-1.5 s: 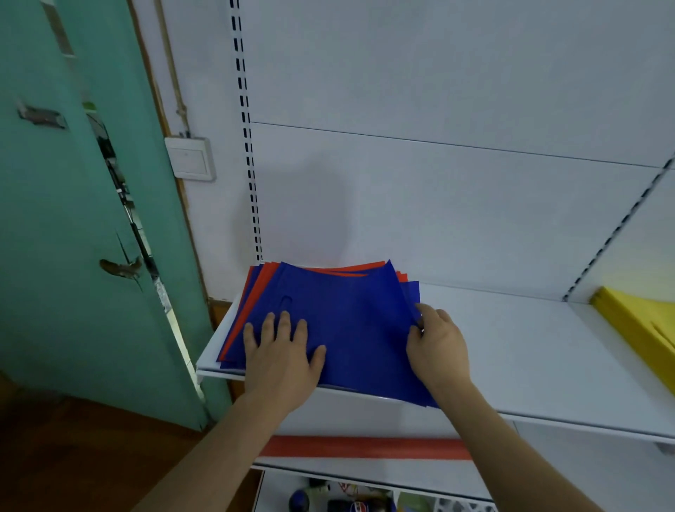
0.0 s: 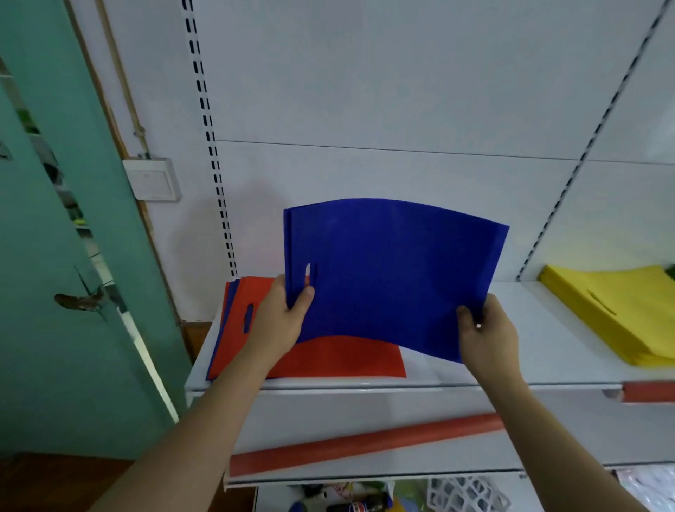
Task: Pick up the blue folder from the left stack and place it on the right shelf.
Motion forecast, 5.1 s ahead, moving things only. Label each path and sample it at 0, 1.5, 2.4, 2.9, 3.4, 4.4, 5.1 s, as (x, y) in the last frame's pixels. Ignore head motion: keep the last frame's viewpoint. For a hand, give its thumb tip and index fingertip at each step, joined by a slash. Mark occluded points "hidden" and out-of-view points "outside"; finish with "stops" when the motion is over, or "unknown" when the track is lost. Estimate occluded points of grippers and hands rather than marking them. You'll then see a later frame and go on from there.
blue fabric folder bag: (390, 274) outside outside outside outside outside outside
left hand: (310, 286)/(308, 275) outside outside outside outside outside outside
right hand: (466, 311)/(464, 311) outside outside outside outside outside outside

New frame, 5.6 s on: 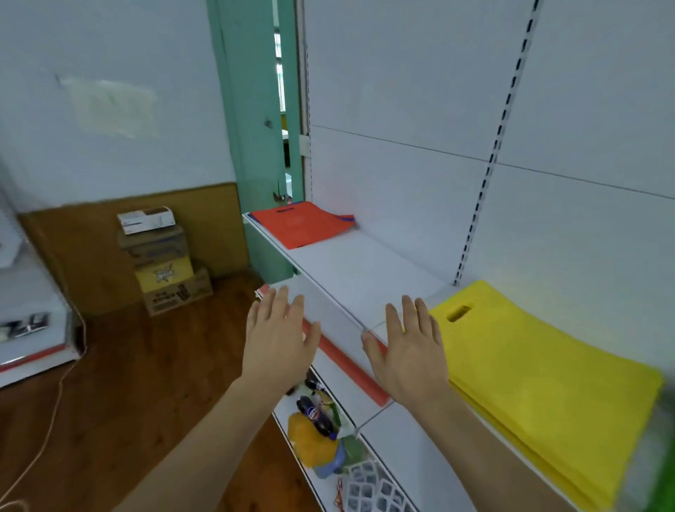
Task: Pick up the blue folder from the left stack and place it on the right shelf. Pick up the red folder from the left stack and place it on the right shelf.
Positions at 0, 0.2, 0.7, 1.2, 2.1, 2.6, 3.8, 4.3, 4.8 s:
red fabric folder bags: (301, 224) (301, 224) (301, 224) (301, 224) (300, 232) (303, 235) (342, 211) (391, 259) outside
left hand: (316, 322)/(301, 297) (285, 295)/(272, 277) (248, 244)/(244, 233) (270, 222)/(269, 213) (283, 229)/(296, 228) (284, 229)/(296, 229) (291, 192)/(298, 190) (325, 214)/(333, 206) (431, 372)/(459, 366)
right hand: (368, 336)/(393, 311) (329, 306)/(351, 286) (283, 253)/(307, 242) (290, 231)/(315, 225) (313, 243)/(328, 237) (318, 243)/(328, 237) (325, 241)/(333, 229) (342, 315)/(358, 286) outside

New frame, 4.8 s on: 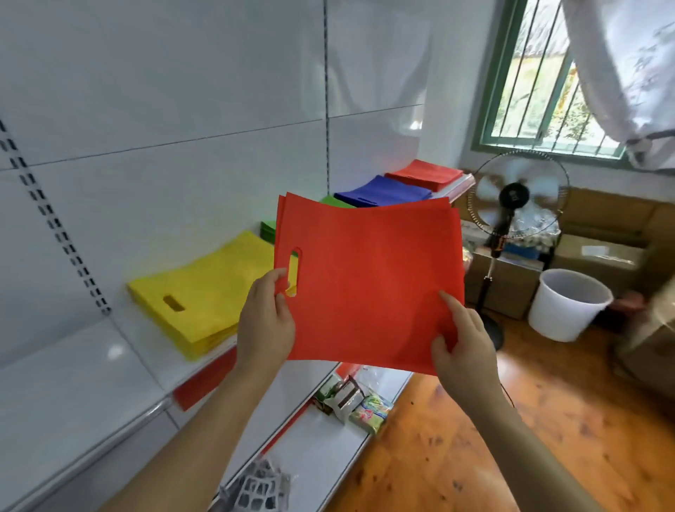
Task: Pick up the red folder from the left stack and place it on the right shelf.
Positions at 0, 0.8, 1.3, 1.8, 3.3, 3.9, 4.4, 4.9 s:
red fabric folder bags: (369, 283) (506, 232) (494, 198) (451, 177) (390, 201) (390, 201) hidden hidden
left hand: (277, 297)/(282, 273) (448, 217)/(452, 202) (457, 192)/(457, 177) (431, 172)/(428, 162) (422, 179)/(405, 176) (428, 222)/(409, 225) (392, 295)/(373, 315) (279, 429)/(230, 502)
right hand: (442, 343)/(442, 296) (553, 261)/(564, 227) (546, 209)/(550, 185) (500, 173)/(499, 157) (440, 173)/(429, 168) (434, 209)/(406, 204) (380, 272)/(341, 267) (270, 374)/(211, 368)

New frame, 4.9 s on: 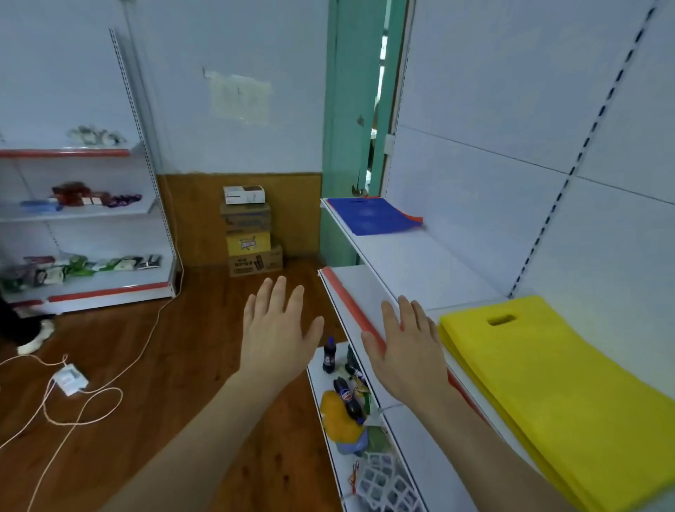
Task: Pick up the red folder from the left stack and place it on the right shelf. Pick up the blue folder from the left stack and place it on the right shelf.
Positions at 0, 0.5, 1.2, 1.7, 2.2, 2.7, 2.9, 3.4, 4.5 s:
blue fabric folder bags: (372, 215) (372, 215) (372, 215) (372, 220) (373, 221) (374, 224) (375, 225) (388, 198) (393, 203)
left hand: (320, 316)/(301, 285) (313, 236)/(305, 221) (343, 208)/(342, 198) (353, 218)/(356, 216) (356, 214)/(358, 208) (356, 218)/(363, 207) (357, 217)/(363, 206) (369, 193)/(371, 189) (380, 193)/(387, 178)
right hand: (367, 331)/(388, 301) (343, 250)/(364, 238) (362, 222)/(381, 220) (371, 232)/(383, 239) (384, 237)/(407, 226) (389, 237)/(405, 231) (392, 236)/(399, 233) (396, 201)/(398, 190) (384, 233)/(387, 218)

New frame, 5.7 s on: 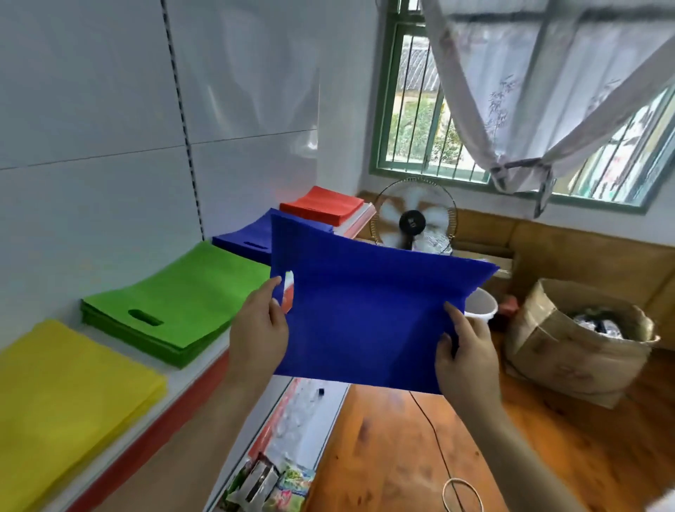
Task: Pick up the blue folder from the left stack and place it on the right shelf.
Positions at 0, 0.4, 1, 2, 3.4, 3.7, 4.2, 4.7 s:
blue fabric folder bags: (369, 311) (403, 275) (354, 215) (297, 224) (314, 219) (314, 219) hidden hidden
left hand: (272, 302)/(276, 281) (334, 259)/(336, 244) (302, 230)/(295, 219) (249, 257)/(240, 256) (251, 298)/(217, 311) (240, 406)/(189, 455) outside unknown
right hand: (448, 340)/(450, 308) (462, 294)/(466, 272) (392, 228)/(390, 213) (306, 226)/(295, 221) (278, 267)/(248, 257) (263, 346)/(214, 338) outside unknown

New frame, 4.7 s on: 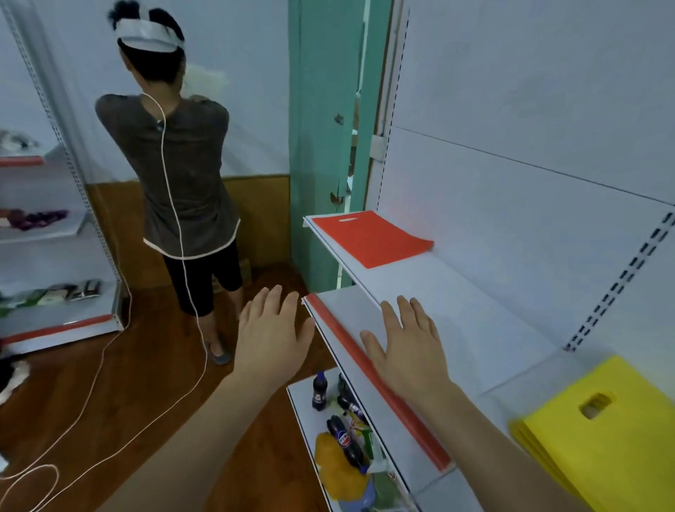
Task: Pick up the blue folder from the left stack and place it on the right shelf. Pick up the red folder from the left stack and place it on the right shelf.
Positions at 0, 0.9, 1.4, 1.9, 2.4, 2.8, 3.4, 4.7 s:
red fabric folder bags: (370, 238) (370, 238) (368, 242) (362, 241) (357, 236) (366, 234) (402, 200) (400, 290)
left hand: (310, 317)/(294, 294) (331, 224)/(329, 213) (359, 240)/(365, 233) (353, 237)/(360, 234) (352, 239)/(361, 235) (360, 224)/(365, 214) (374, 196)/(378, 198) (402, 257)/(412, 253)
right hand: (367, 330)/(388, 301) (365, 244)/(389, 240) (379, 254)/(391, 255) (378, 260)/(396, 269) (374, 253)/(399, 240) (388, 239)/(406, 224) (407, 231)/(410, 231) (350, 366)/(375, 352)

